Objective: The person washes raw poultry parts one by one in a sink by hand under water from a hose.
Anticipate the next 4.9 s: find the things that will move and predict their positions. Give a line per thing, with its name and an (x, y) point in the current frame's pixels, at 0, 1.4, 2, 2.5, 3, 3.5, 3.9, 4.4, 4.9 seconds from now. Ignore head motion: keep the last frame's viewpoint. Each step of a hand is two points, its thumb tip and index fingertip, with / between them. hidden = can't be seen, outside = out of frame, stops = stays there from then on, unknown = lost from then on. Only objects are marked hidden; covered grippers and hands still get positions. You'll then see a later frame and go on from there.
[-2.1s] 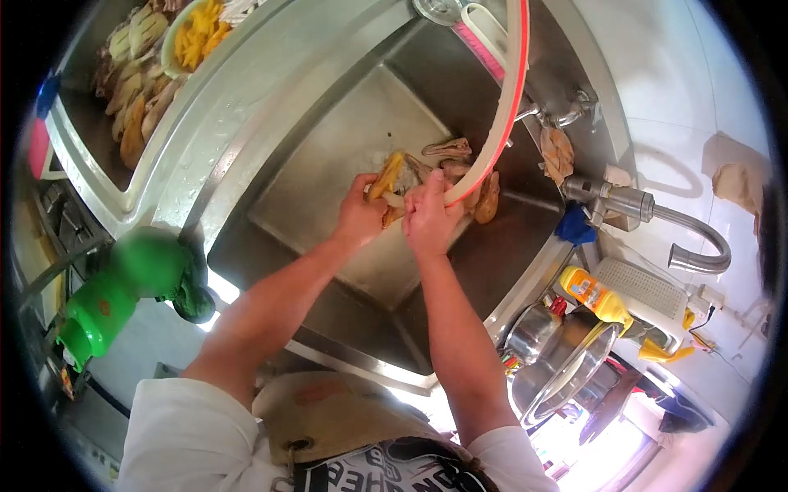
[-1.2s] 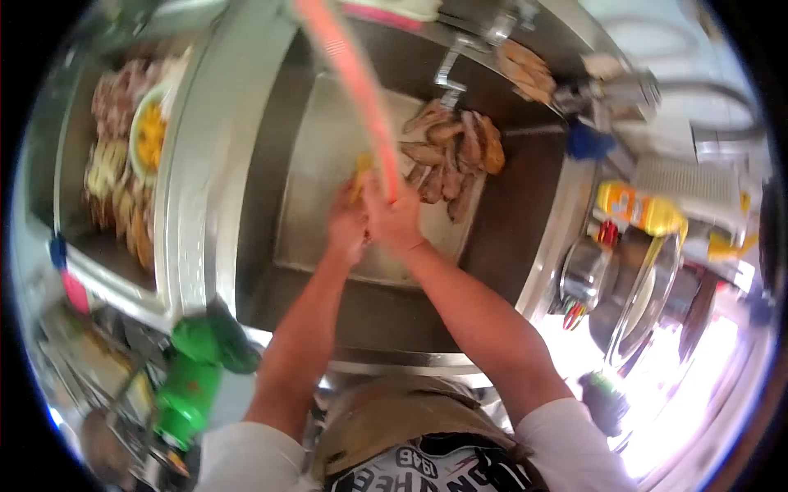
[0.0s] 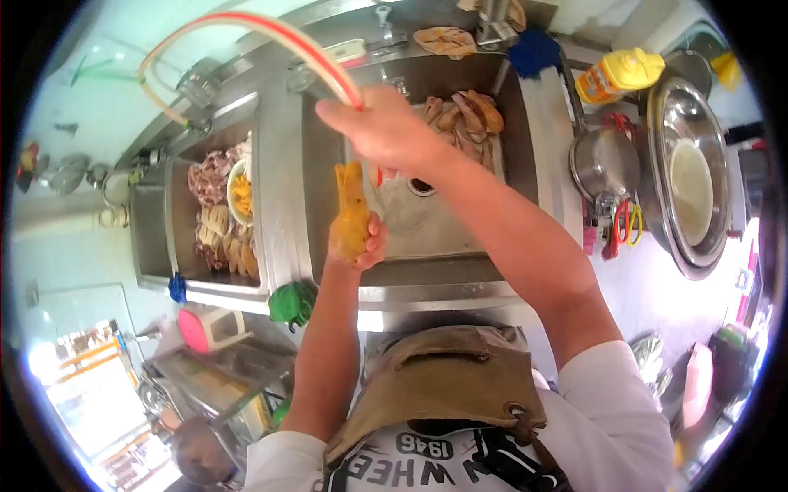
translucent hose with red stripe: (240, 20) (288, 28) (364, 52) (308, 140) (353, 75) (314, 78) (305, 82) (314, 67) (318, 70)
yellow duck head: (350, 215) (231, 198) hidden hidden hidden hidden hidden hidden hidden
pale duck head: hidden (434, 170) (434, 170) (439, 167) (375, 178) (357, 179) (353, 171) (345, 169) (339, 178)
left hand: (344, 211)/(364, 230) (231, 212)/(225, 218) (331, 184)/(334, 188) (452, 168)/(443, 159) (390, 185)/(390, 189) (377, 188)/(374, 183) (365, 173)/(375, 177) (353, 165)/(366, 170) (351, 168)/(353, 170)
right hand: (323, 109)/(350, 138) (364, 133)/(374, 154) (392, 111)/(401, 129) (402, 152)/(406, 154) (370, 142)/(378, 158) (333, 147)/(346, 167) (323, 149)/(335, 164) (332, 143)/(344, 163) (332, 148)/(343, 166)

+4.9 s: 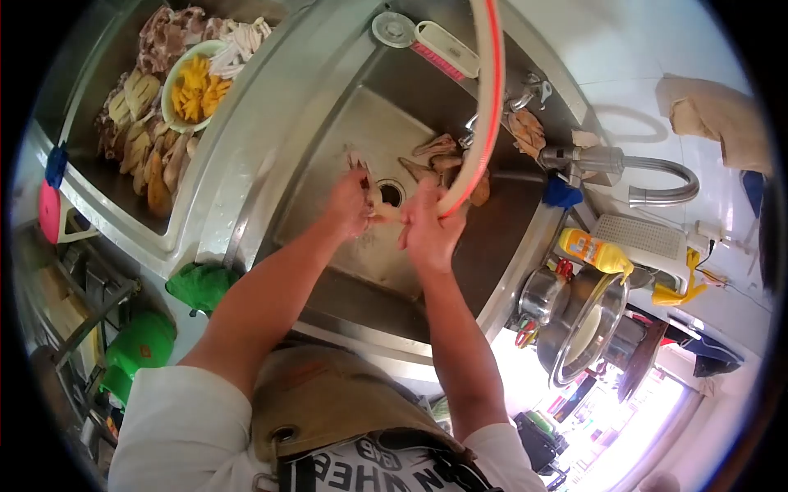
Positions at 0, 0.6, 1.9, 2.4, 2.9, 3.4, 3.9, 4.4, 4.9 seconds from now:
translucent hose with red stripe: (491, 98) (461, 99) (386, 64) (371, 69) (448, 141) (471, 17) (458, 6) (468, 104) (373, 101)
pale duck head: (362, 184) (361, 194) hidden hidden (340, 216) (344, 193) (173, 147) hidden hidden
left hand: (378, 180)/(376, 182) (373, 219)/(366, 215) (344, 218)/(342, 211) (339, 228)/(339, 216) (341, 220)/(346, 218) (370, 219)/(355, 177) (203, 180)/(199, 154) (202, 170)/(205, 164) (443, 190)/(440, 193)
right hand: (423, 183)/(415, 209) (401, 170)/(398, 195) (373, 197)/(366, 207) (367, 204)/(361, 213) (393, 203)/(385, 234) (399, 203)/(389, 226) (423, 204)/(417, 227) (436, 195)/(426, 209) (449, 210)/(453, 219)

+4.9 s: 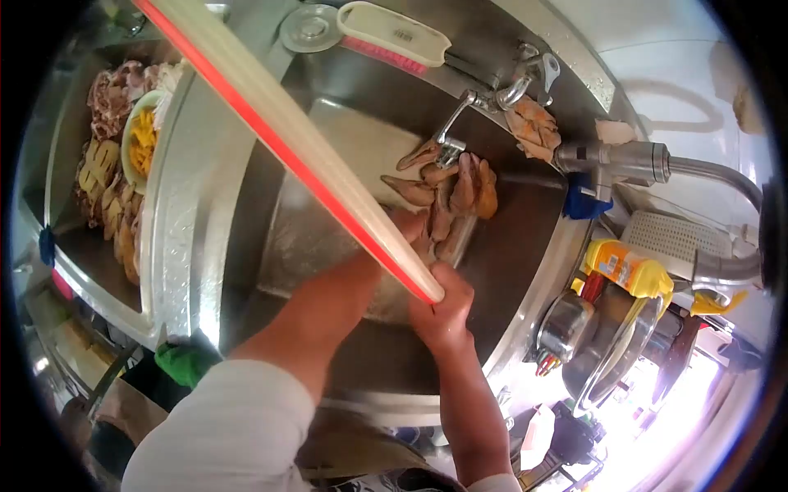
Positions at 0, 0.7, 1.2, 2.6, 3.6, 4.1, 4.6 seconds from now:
translucent hose with red stripe: (289, 141) (448, 136) (414, 137) (395, 168) (431, 108) (392, 126) (392, 112)
pale duck head: (410, 189) (363, 238) (345, 283) (324, 240) (325, 252) (335, 260) (332, 255)
left hand: (435, 214)/(433, 216) (379, 251)/(380, 247) (357, 292)/(361, 299) (347, 259)/(342, 259) (328, 260)/(337, 267) (336, 275)/(344, 274) (337, 269)/(337, 258)
right hand: (418, 275)/(426, 287) (408, 246)/(398, 275) (374, 320)/(369, 347) (364, 290)/(359, 313) (365, 253)/(363, 283) (343, 245)/(342, 273) (346, 239)/(350, 265)

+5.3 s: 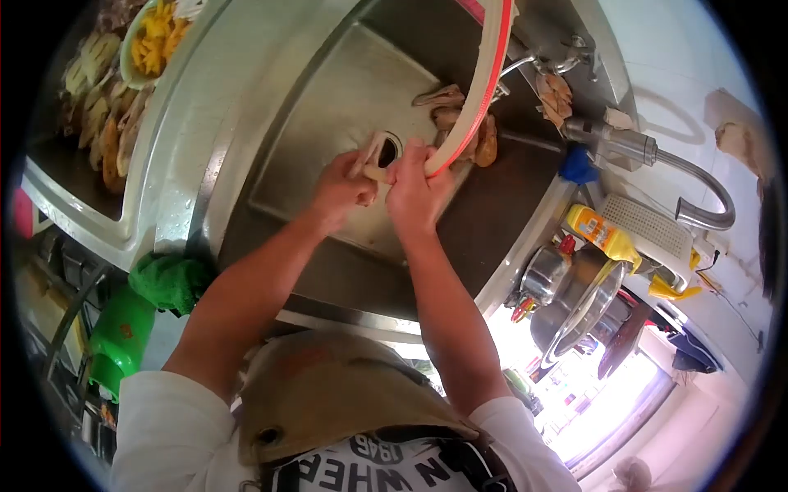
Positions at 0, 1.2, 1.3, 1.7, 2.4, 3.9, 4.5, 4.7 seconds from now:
translucent hose with red stripe: (486, 76) (397, 59) (342, 14) (379, 4) (513, 59) (420, 36) (376, 43) outside
pinkish duck head: hidden (424, 176) (424, 176) (424, 176) (424, 176) (424, 176) (398, 168) (376, 206)
left hand: (372, 183)/(372, 163) (367, 172)/(367, 162) (340, 172)/(343, 165) (363, 184)/(364, 175) (362, 184)/(370, 158) (384, 176)/(378, 180) (407, 180)/(404, 172) (399, 194)/(401, 190)
right hand: (415, 142)/(407, 168) (375, 159)/(374, 168) (365, 167)/(368, 173) (383, 159)/(384, 169) (417, 154)/(408, 190) (442, 192)/(443, 210) (467, 197)/(469, 211) (420, 191)/(412, 199)

